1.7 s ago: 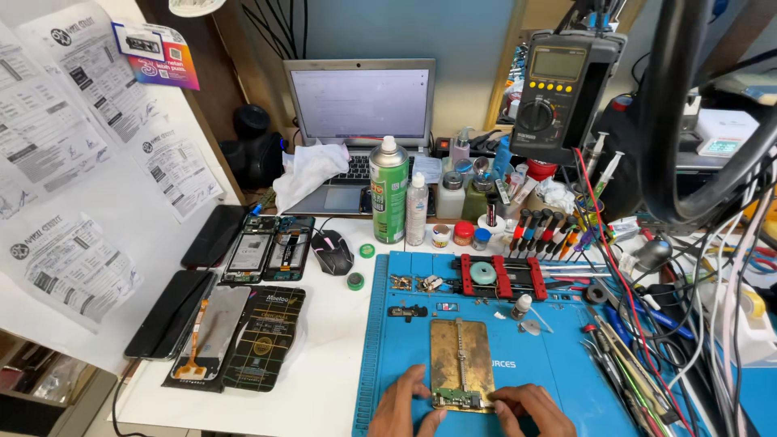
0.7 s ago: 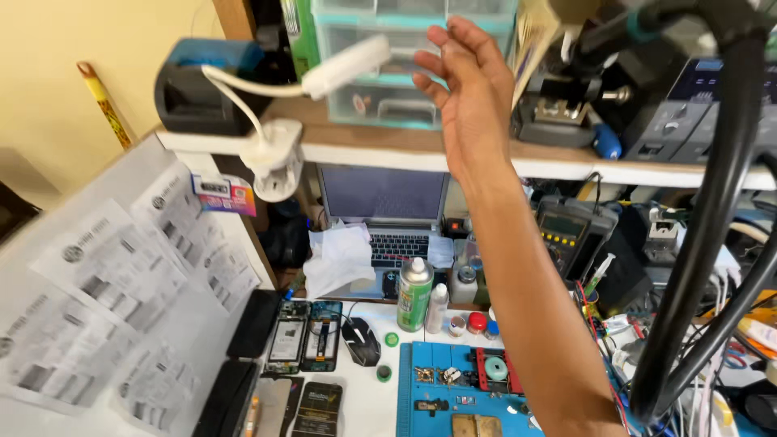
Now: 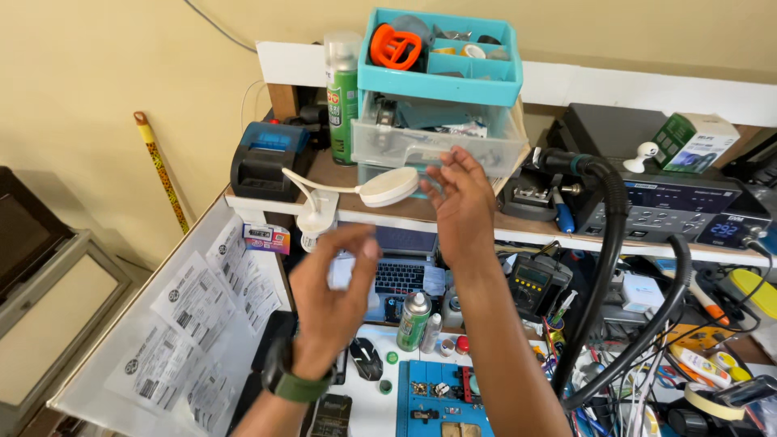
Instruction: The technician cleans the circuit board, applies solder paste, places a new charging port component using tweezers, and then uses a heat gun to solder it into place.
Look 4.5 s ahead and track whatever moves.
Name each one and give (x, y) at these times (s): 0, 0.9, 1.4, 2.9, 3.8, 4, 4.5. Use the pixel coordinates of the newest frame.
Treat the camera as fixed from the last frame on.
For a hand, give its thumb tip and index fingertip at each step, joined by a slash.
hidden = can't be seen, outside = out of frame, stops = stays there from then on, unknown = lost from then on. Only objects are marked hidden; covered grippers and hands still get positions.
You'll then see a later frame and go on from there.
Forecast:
left hand: (377, 253)/(375, 237) (393, 122)/(380, 109) (384, 129)/(381, 104) (378, 123)/(385, 101) (366, 110)/(375, 96) (365, 112)/(377, 93) (425, 150)/(437, 126)
right hand: (449, 176)/(456, 157) (454, 96)/(441, 102) (465, 154)/(460, 145) (440, 131)/(443, 131) (457, 112)/(476, 120) (449, 126)/(463, 131) (467, 148)/(453, 138)

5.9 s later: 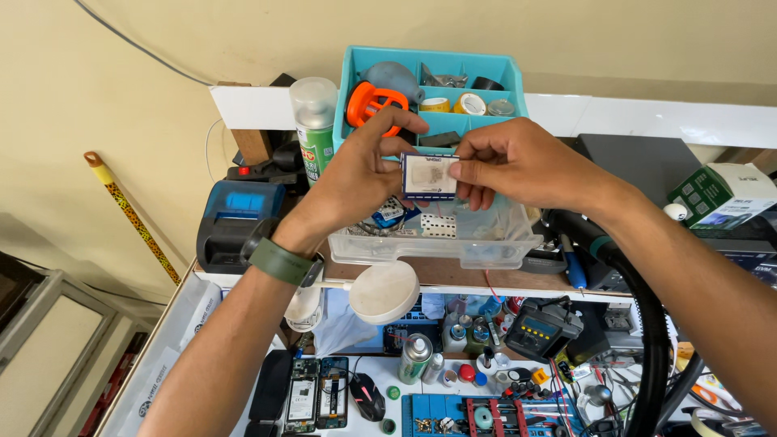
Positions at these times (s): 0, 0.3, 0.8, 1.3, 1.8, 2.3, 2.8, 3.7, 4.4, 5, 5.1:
small white packet with blue border: (430, 176) (421, 174) (371, 165) (367, 160) (350, 158) (355, 163) (357, 163) (359, 167) (360, 168) (373, 185) (374, 185)
coil of black component tape: (381, 211) (381, 211) (381, 211) (381, 211) (381, 211) (416, 226) hidden hidden (441, 228) (445, 214) (449, 216)
left hand: (421, 182)/(425, 134) (409, 174)/(413, 123) (355, 176)/(368, 134) (352, 167)/(371, 145) (332, 167)/(353, 136) (338, 175)/(357, 150) (344, 175)/(359, 150) (344, 181)/(361, 156) (346, 183)/(362, 160) (356, 204)/(380, 188) (356, 204)/(379, 187)
right hand: (451, 179)/(454, 195) (445, 184)/(443, 174) (435, 226)/(409, 198) (425, 215)/(396, 195) (445, 214)/(431, 209) (425, 215)/(414, 225) (429, 211)/(418, 197) (406, 209)/(394, 199) (426, 218)/(427, 215) (450, 197)/(448, 195) (456, 199)/(452, 200)

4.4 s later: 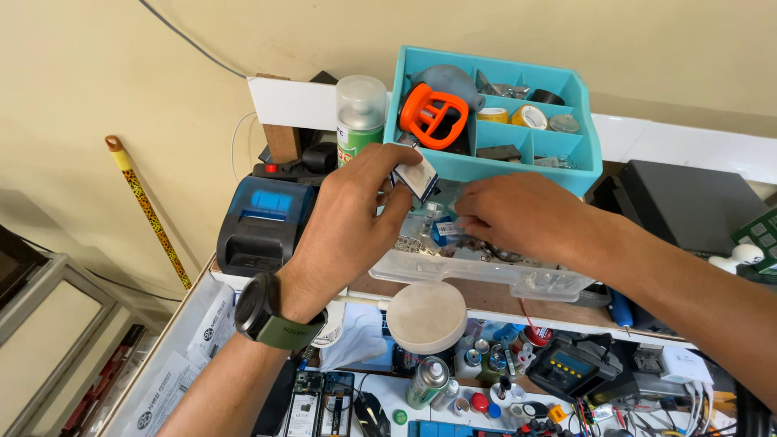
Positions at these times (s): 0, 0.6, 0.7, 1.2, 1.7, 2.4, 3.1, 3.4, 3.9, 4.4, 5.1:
small white packet with blue border: (416, 175) (428, 195) (428, 195) (424, 195) (425, 201) (430, 203) (470, 199) (484, 197) hidden hidden hidden
coil of black component tape: (500, 249) (507, 233) (511, 235) (488, 231) (463, 226) stops
left hand: (399, 190)/(420, 166) (407, 215)/(435, 199) (406, 214)/(434, 198) (405, 208)/(430, 192) (406, 212)/(432, 196) (414, 220)/(436, 201) (453, 225)/(454, 210) (477, 250)/(488, 232) (478, 215)/(480, 230) (416, 216)/(435, 208) (420, 211)/(433, 205)
right hand: (471, 235)/(470, 232) (501, 215)/(497, 213) (507, 217)/(500, 218) (477, 236)/(489, 238) (475, 228)/(490, 246) (460, 218)/(447, 203) (497, 207)/(474, 223) (550, 235)/(523, 230) (561, 215)/(554, 222) (538, 236)/(545, 243) (507, 267)/(498, 241)

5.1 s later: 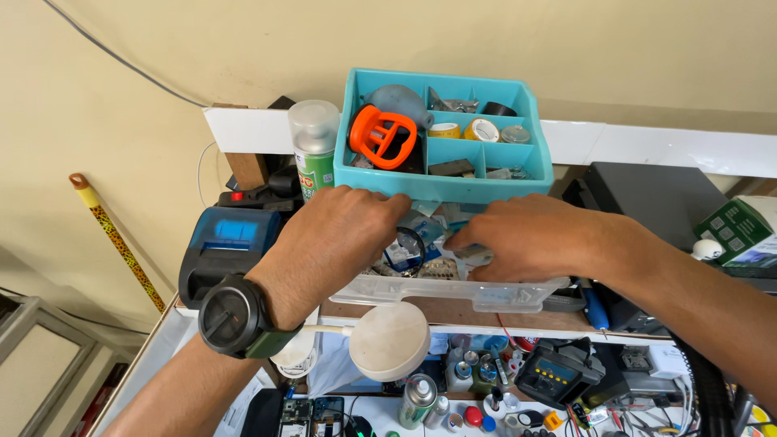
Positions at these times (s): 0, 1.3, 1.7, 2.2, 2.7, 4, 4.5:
small clear plastic bag: hidden hidden hidden hidden hidden (489, 234) (488, 215)
right hand: (469, 282)/(461, 256) (494, 284)/(480, 270) (483, 236)/(468, 232) (495, 232)/(513, 238) (495, 251)/(503, 246) (506, 264)/(514, 267) (501, 229)/(504, 242)

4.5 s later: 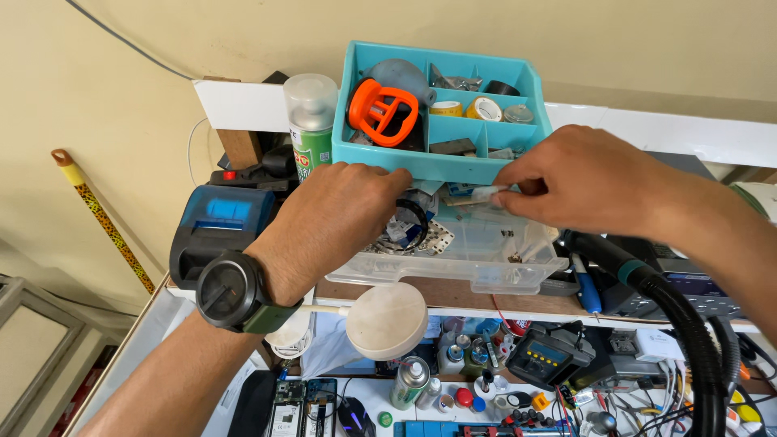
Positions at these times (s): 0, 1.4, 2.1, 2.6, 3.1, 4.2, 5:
coil of black component tape: (404, 226) (473, 209) (477, 198) (476, 216) (487, 244) stops
small clear strip of components: hidden hidden hidden (427, 213) (450, 202) hidden hidden
left hand: (371, 207)/(380, 208) (362, 205)/(375, 213) (432, 211)/(464, 179) (404, 190)/(425, 173) (434, 196)/(425, 164) (406, 211)/(416, 218) (366, 240)/(380, 213)
right hand: (502, 208)/(504, 222) (519, 233)/(531, 250) (498, 213)/(519, 231) (503, 248)/(501, 254) (466, 212)/(466, 215) (484, 225)/(479, 225) (489, 195)/(528, 198)

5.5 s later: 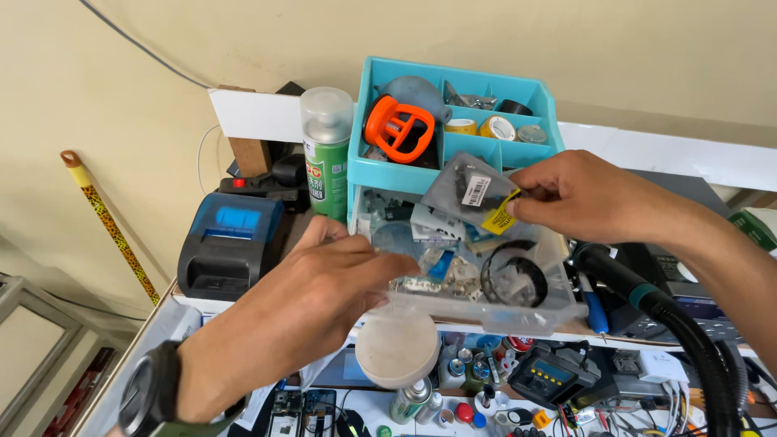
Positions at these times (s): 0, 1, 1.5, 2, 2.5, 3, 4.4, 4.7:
grey antistatic bag with yellow label: (474, 194) (474, 206) (471, 252) (438, 267) (448, 280) stops
tiny packaged charging port: hidden hidden (385, 195) (367, 195) (358, 201) (355, 205) (363, 210) (368, 211)
left hand: (383, 305)/(414, 278) (396, 251)/(409, 214) (381, 209)/(391, 172) (359, 211)/(376, 175) (353, 218)/(368, 178) (352, 223)/(367, 186) (362, 228)/(375, 196) (370, 230)/(379, 202)
right hand: (512, 214)/(532, 233) (508, 223)/(504, 210) (473, 267)/(472, 240) (464, 255)/(441, 256) (394, 239)/(408, 240) (400, 254)/(392, 241) (403, 250)/(374, 222) (400, 249)/(397, 246)

